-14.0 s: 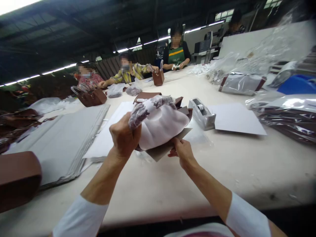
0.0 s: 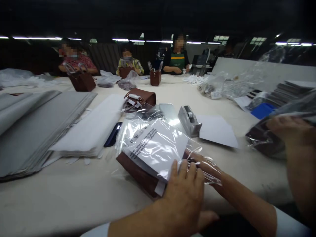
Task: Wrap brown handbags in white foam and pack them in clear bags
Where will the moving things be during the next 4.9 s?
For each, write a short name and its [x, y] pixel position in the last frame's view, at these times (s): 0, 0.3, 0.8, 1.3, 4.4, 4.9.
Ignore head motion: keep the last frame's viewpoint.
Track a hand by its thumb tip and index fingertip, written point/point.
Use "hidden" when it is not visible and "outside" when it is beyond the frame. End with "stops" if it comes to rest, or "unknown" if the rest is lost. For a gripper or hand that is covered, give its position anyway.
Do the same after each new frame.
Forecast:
foam-wrapped brown handbag: [151, 161] [144, 151] [141, 136] [152, 145] hidden hidden
white card with black logo: hidden hidden [148, 141] [163, 155] hidden hidden
plain white card: [158, 150] [153, 142] [166, 140] hidden hidden hidden
clear plastic bag: [158, 151] [148, 151] [141, 141] [158, 143] hidden hidden
white foam sheet: [91, 125] [91, 125] [91, 125] [91, 125] [90, 124] [103, 126]
left hand: [221, 218]/[204, 171] [185, 185]/[191, 168] [142, 119]/[145, 111] [133, 106]/[136, 102] [83, 151]/[86, 147] [104, 150]/[108, 146]
right hand: [191, 153]/[188, 155] [184, 141]/[180, 146] [179, 157]/[174, 151] [165, 103]/[171, 112] unknown

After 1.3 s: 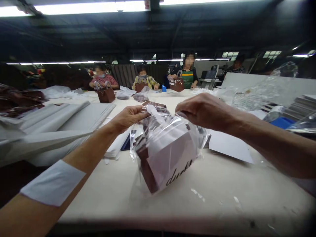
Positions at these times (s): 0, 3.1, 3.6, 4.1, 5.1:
foam-wrapped brown handbag: [163, 151] hidden hidden hidden [225, 115]
white card with black logo: [173, 161] hidden hidden hidden [225, 119]
brown handbag with wrapped handles: hidden hidden hidden [154, 160] [158, 181]
white foam sheet: [118, 135] [111, 128] [124, 131] [138, 187] [153, 131]
left hand: [154, 116]/[155, 113] [106, 151]/[109, 149] [126, 150]/[129, 147] [152, 201]/[154, 197] [136, 185]/[138, 182]

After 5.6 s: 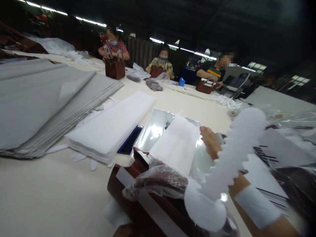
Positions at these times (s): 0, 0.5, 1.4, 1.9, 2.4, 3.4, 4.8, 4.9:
brown handbag with wrapped handles: [153, 204] [153, 204] [153, 204] [161, 192] [158, 192] [155, 184] [164, 180] [166, 179]
white foam sheet: [175, 145] [188, 124] [189, 145] [181, 148] [190, 167] outside [144, 182] [148, 173]

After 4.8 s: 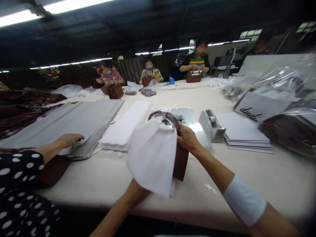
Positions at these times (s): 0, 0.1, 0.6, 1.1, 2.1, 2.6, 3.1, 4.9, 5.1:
brown handbag with wrapped handles: [168, 155] [169, 154] [165, 166] [160, 163] [159, 167] stops
white foam sheet: [153, 157] [154, 151] [165, 148] [168, 126] [168, 126] [161, 152] [157, 161] hidden [156, 167]
left hand: [157, 184]/[157, 173] [156, 184]/[157, 175] [155, 169]/[158, 169] [158, 159]/[162, 159] [171, 114]/[164, 102] [180, 151]/[179, 154] [177, 165]/[181, 161] unknown
right hand: [172, 134]/[172, 129] [172, 131]/[172, 126] [173, 140]/[172, 140] [169, 167]/[167, 146] [175, 155]/[167, 152] [170, 172]/[170, 162] [188, 175]/[187, 172] [224, 131]/[225, 134] [221, 134]/[223, 138]

